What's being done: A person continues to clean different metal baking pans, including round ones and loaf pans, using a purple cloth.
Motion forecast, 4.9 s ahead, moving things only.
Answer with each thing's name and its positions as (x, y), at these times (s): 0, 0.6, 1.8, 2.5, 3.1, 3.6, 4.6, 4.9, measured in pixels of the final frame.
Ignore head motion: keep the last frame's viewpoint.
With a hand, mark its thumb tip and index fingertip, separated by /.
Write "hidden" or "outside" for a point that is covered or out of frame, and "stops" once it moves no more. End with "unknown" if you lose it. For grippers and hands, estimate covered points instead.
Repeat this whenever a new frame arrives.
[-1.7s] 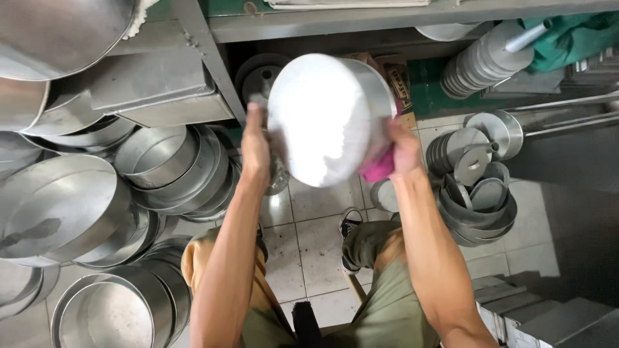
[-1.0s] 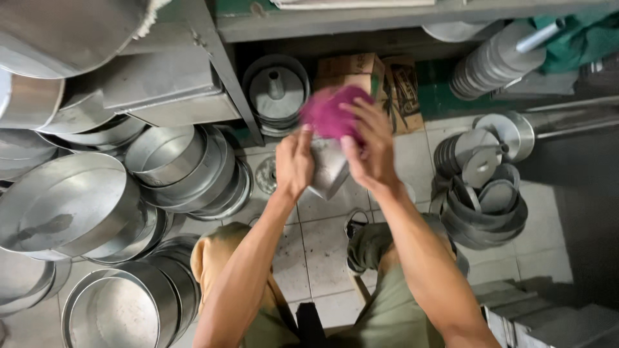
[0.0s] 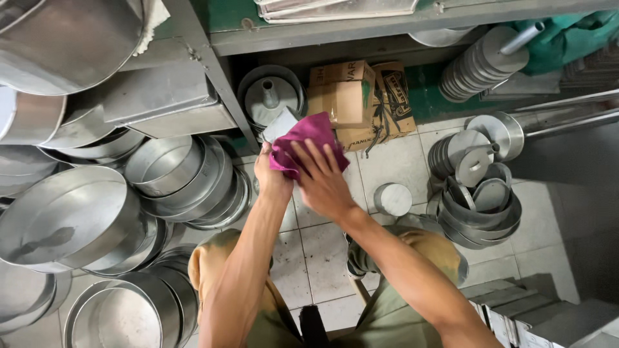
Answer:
purple cloth: (308, 141) (359, 109) (312, 152) (304, 153) (330, 130) (342, 148) (373, 150) (368, 143)
small round metal baking pan: (290, 138) (310, 140) (308, 183) (289, 144) (315, 163) (300, 156) (329, 144) (322, 137)
left hand: (266, 146)/(272, 144) (263, 151)/(267, 155) (306, 164)/(304, 176) (270, 148)/(276, 147) (286, 148)/(289, 153) (266, 152)/(272, 152) (337, 192)/(332, 188) (306, 155)/(269, 122)
right hand: (298, 178)/(287, 159) (365, 117)/(354, 120) (310, 180)/(308, 169) (302, 194)/(294, 180) (330, 145)/(326, 133) (341, 165)/(339, 153) (363, 157)/(366, 143) (361, 152)/(368, 145)

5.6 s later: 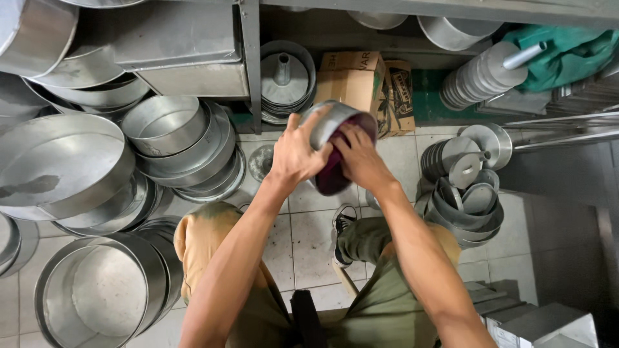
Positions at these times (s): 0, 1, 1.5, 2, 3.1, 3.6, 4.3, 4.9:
purple cloth: (340, 150) (341, 151) (341, 152) (341, 139) (342, 120) (365, 159) (343, 195) (354, 173)
small round metal baking pan: (337, 145) (346, 139) (332, 169) (340, 169) (352, 144) (350, 179) (333, 172) (349, 172)
left hand: (329, 152)/(330, 114) (340, 172)/(346, 128) (329, 151)/(330, 130) (325, 147)/(326, 144) (329, 152)/(319, 126) (333, 148)/(326, 143) (328, 142)/(311, 131) (296, 140)/(310, 144)
right hand: (343, 162)/(335, 148) (321, 175)/(318, 162) (347, 172)/(344, 169) (348, 161)/(340, 157) (320, 130)/(320, 121) (363, 176)/(358, 175) (340, 207)/(346, 207) (419, 173)/(379, 158)

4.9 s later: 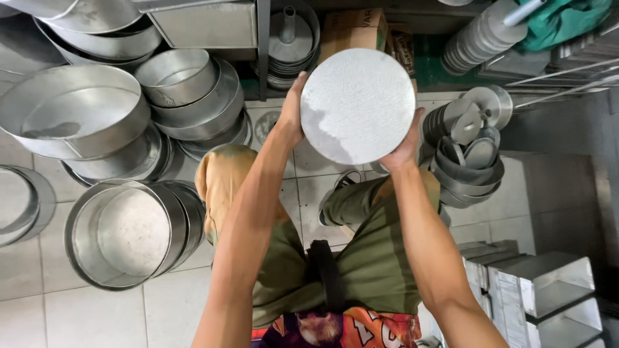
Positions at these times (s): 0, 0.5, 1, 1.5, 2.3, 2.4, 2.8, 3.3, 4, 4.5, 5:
purple cloth: (361, 116) (370, 96) (335, 83) (359, 108) (356, 131) (359, 122) (322, 104) (164, 114) (235, 82) (371, 82) (437, 222)
small round metal baking pan: (358, 106) (335, 111) (324, 116) (317, 98) (312, 109) (318, 92) (273, 63) (95, 79) (94, 99) (62, 114) (62, 114)
left hand: (308, 72)/(320, 86) (310, 81)/(320, 87) (311, 90)/(314, 97) (277, 87)/(283, 102) (312, 163)/(304, 154) (304, 148)/(282, 131) (243, 118)/(223, 105) (64, 110)/(59, 118) (66, 103)/(26, 111) (271, 106)/(270, 99) (438, 166)/(440, 165)
right hand: (425, 99)/(386, 91) (373, 116)/(379, 105) (328, 99)/(324, 97) (368, 116)/(365, 108) (346, 129)/(351, 118) (350, 121)/(358, 109) (309, 100)/(329, 76) (135, 91)/(157, 84) (224, 62)/(233, 62) (411, 71)/(387, 61) (454, 212)/(452, 219)

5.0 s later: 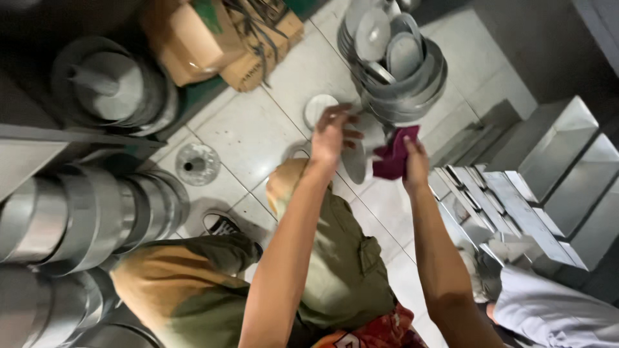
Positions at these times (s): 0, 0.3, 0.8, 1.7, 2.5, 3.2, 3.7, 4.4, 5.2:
purple cloth: (394, 155) (378, 174) (375, 152) (196, 168) (162, 83) (163, 149) (224, 115) (172, 105) (176, 95)
larger round metal baking pan: (364, 145) (370, 144) (349, 124) (91, 95) (158, 142) (180, 158) (140, 146) (183, 130) (151, 161)
left hand: (343, 121)/(347, 114) (348, 124)/(351, 121) (273, 154)/(276, 142) (62, 165)/(58, 151) (112, 182)/(81, 138) (135, 179)/(118, 134) (131, 189)/(68, 140) (137, 159)/(107, 128) (88, 170)/(69, 133)
right hand: (403, 137)/(408, 140) (368, 161)/(385, 158) (382, 130)/(374, 143) (217, 167)/(194, 159) (162, 124)/(162, 87) (185, 180)/(172, 183) (224, 149)/(227, 134) (170, 113)/(168, 86) (195, 121)/(169, 97)

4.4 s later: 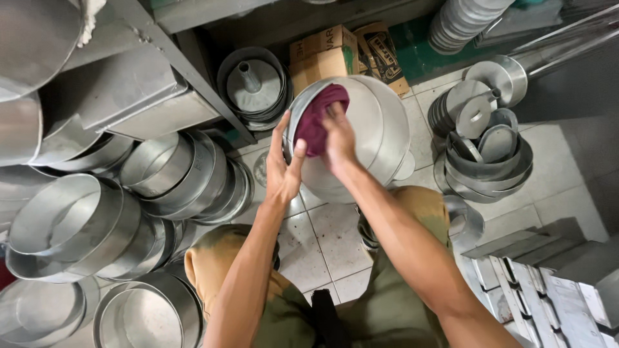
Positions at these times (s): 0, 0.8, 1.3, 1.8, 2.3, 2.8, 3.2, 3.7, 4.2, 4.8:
purple cloth: (318, 118) (327, 112) (303, 140) (301, 168) (325, 119) (318, 156) (308, 200) (306, 166) (305, 170) (302, 176)
larger round metal baking pan: (346, 138) (321, 152) (327, 160) (305, 137) (332, 149) (310, 136) (321, 129) (290, 130) (315, 121) (301, 131)
left hand: (301, 147)/(286, 118) (278, 141)/(269, 112) (290, 140)/(285, 121) (280, 143)/(255, 115) (298, 150)/(282, 126) (287, 154)/(262, 120) (323, 170)/(298, 132) (275, 138)/(239, 106) (322, 165)/(274, 123) (282, 151)/(263, 120)
right hand: (317, 123)/(320, 104) (330, 136)/(323, 112) (286, 169)/(289, 158) (309, 184)/(300, 165) (323, 119)/(322, 110) (322, 178)/(318, 171) (306, 180)/(291, 183) (314, 188)/(305, 179) (298, 177)/(298, 174) (303, 216)/(310, 185)

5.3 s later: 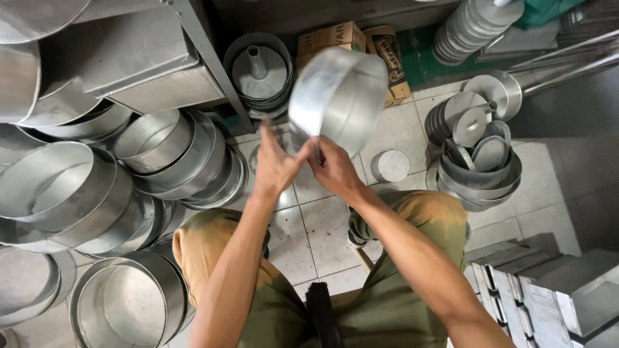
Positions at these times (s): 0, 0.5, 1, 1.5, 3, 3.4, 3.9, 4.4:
purple cloth: (318, 155) (302, 158) (308, 188) (317, 161) (315, 163) (368, 155) (359, 158) (319, 140)
larger round metal baking pan: (338, 103) (319, 110) (338, 124) (309, 126) (299, 119) (331, 95) (307, 110) (296, 135)
left hand: (319, 146)/(264, 117) (292, 150)/(265, 122) (318, 160)/(288, 128) (277, 137)/(253, 126) (277, 128)/(250, 123) (250, 123)/(245, 128) (239, 127)/(254, 124) (267, 125)/(273, 122)
right hand: (304, 162)/(307, 161) (304, 176)/(300, 168) (299, 172)/(286, 162) (323, 188)/(312, 176) (302, 190)/(308, 187) (373, 118)/(366, 117) (377, 113)/(365, 126) (344, 145)/(336, 134)

